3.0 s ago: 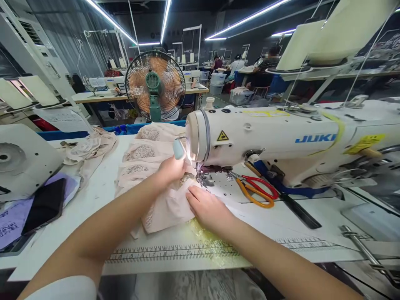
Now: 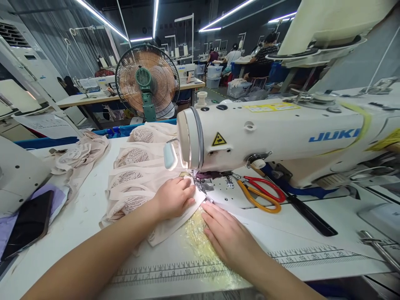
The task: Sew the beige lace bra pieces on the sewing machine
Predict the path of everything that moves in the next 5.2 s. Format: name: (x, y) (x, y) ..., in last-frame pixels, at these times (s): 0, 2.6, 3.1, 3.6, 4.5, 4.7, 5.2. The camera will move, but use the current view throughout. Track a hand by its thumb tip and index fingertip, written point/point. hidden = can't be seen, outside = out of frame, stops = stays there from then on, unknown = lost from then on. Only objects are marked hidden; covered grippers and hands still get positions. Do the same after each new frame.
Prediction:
beige lace bra piece: (144, 193) (140, 165) stops
beige lace bra piece: hidden outside (139, 271) (125, 223) (135, 216) (134, 214) (131, 211)
left hand: (194, 200)/(193, 190) outside (80, 279)/(103, 262) (145, 216)/(159, 207) (196, 201)/(192, 187) (195, 200)/(193, 186) (189, 195)/(189, 193)

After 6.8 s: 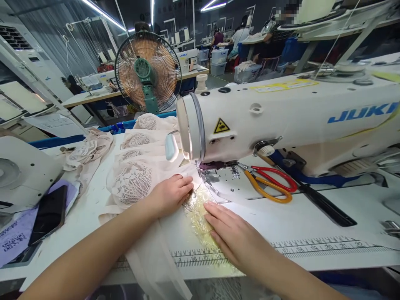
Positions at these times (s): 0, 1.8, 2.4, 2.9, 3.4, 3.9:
beige lace bra piece: (141, 204) (136, 233) (148, 206) (143, 199) (144, 197) (144, 194)
left hand: (191, 193)/(194, 188) (160, 181)/(159, 183) (188, 174)/(188, 173) (195, 198)/(197, 186) (198, 191)/(198, 181) (199, 191)/(197, 184)
right hand: (214, 229)/(202, 217) (223, 228)/(216, 222) (191, 216)/(185, 196) (211, 225)/(201, 208) (213, 219)/(204, 204) (214, 219)/(204, 206)

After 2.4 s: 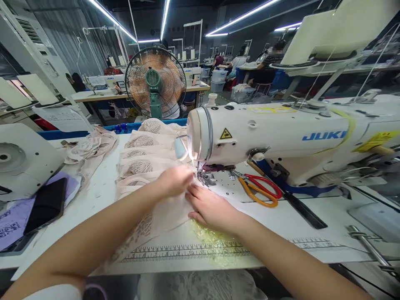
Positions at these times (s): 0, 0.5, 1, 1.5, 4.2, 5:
beige lace bra piece: (155, 198) (153, 192) (152, 191) (151, 189) (152, 172) (150, 160)
left hand: (189, 176)/(189, 175) (195, 197)/(197, 188) (198, 192)/(198, 183) (198, 192)/(197, 186) (148, 200)/(150, 191) (145, 258)/(161, 225)
right hand: (190, 213)/(185, 196) (209, 222)/(200, 207) (211, 217)/(203, 204) (211, 217)/(203, 205) unknown

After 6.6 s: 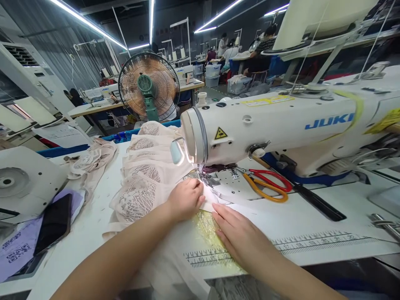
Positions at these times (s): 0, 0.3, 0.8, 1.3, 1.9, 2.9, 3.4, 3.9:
beige lace bra piece: (147, 221) (147, 219) (148, 215) (151, 214) (156, 220) (157, 216) (158, 213) (159, 230)
left hand: (204, 197)/(203, 190) (203, 198)/(203, 192) (199, 200)/(200, 200) (194, 205)/(200, 200) (192, 200)/(200, 195) (187, 188)/(193, 185) (150, 208)/(158, 192) unknown
right hand: (220, 227)/(211, 214) (219, 228)/(210, 215) (210, 220)/(202, 207) (214, 224)/(204, 216) (215, 225)/(205, 217) (214, 236)/(203, 229) (206, 269)/(202, 279) (250, 265)/(234, 272)

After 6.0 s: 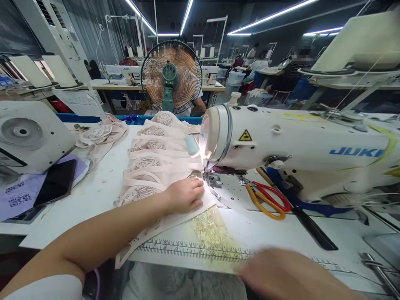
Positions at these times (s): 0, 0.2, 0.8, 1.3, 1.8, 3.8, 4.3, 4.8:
beige lace bra piece: (159, 187) (158, 185) (159, 183) (159, 181) (159, 180) (153, 176) (139, 187) (139, 187)
beige lace bra piece: hidden hidden hidden hidden hidden (188, 292) outside (200, 233)
left hand: (201, 202)/(203, 192) (201, 202)/(204, 191) (202, 197)/(204, 186) (203, 197)/(203, 189) (202, 196)/(204, 188) (143, 206)/(148, 190) outside/(193, 285) (153, 223)/(163, 221)
right hand: (225, 248)/(218, 228) (212, 224)/(206, 214) (212, 220)/(206, 208) (212, 220)/(207, 208) (211, 219)/(206, 206) (236, 293)/(228, 279) unknown

